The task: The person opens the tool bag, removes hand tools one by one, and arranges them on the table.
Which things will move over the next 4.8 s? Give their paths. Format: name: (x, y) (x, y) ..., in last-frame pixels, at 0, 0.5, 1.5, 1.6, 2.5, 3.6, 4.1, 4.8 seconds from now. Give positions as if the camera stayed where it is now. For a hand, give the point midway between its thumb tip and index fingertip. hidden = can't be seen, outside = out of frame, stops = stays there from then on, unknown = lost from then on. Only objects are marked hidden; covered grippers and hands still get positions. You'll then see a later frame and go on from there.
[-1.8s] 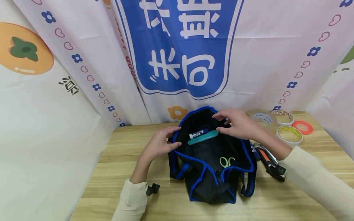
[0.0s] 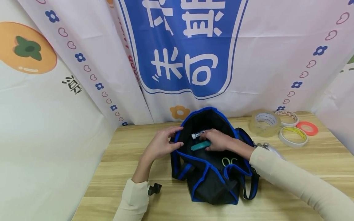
teal utility knife: (205, 144) (203, 147) (238, 129) (244, 129) (284, 143) (294, 163) (282, 153) (282, 153)
right hand: (197, 144) (196, 148) (227, 129) (232, 129) (272, 139) (279, 152) (264, 138) (234, 128)

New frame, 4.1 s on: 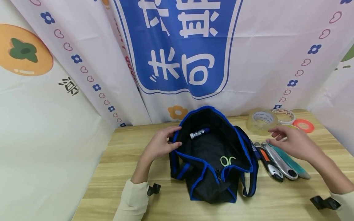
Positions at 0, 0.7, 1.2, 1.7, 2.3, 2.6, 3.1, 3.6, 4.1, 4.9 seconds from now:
light green scissors: (228, 163) (228, 163) (228, 163) (228, 163) (228, 163) (228, 163) (226, 162) (220, 160) (213, 157) (212, 158)
right hand: (261, 136) (231, 127) (216, 124) (203, 127) (201, 136) (206, 147) (210, 152) (204, 147) (198, 143) (197, 150)

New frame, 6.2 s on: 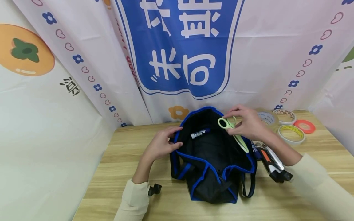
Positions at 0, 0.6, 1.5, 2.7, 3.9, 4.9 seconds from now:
light green scissors: (235, 133) (271, 141) (306, 160) (302, 158) stops
right hand: (221, 125) (254, 134) (288, 152) (268, 138) (219, 120) (195, 131)

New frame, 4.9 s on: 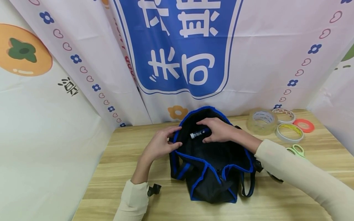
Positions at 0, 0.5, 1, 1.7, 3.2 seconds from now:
blue and white glue stick: (200, 133) (199, 133) (201, 136) (205, 147) (249, 125)
right hand: (195, 131) (194, 135) (194, 136) (198, 146) (243, 127)

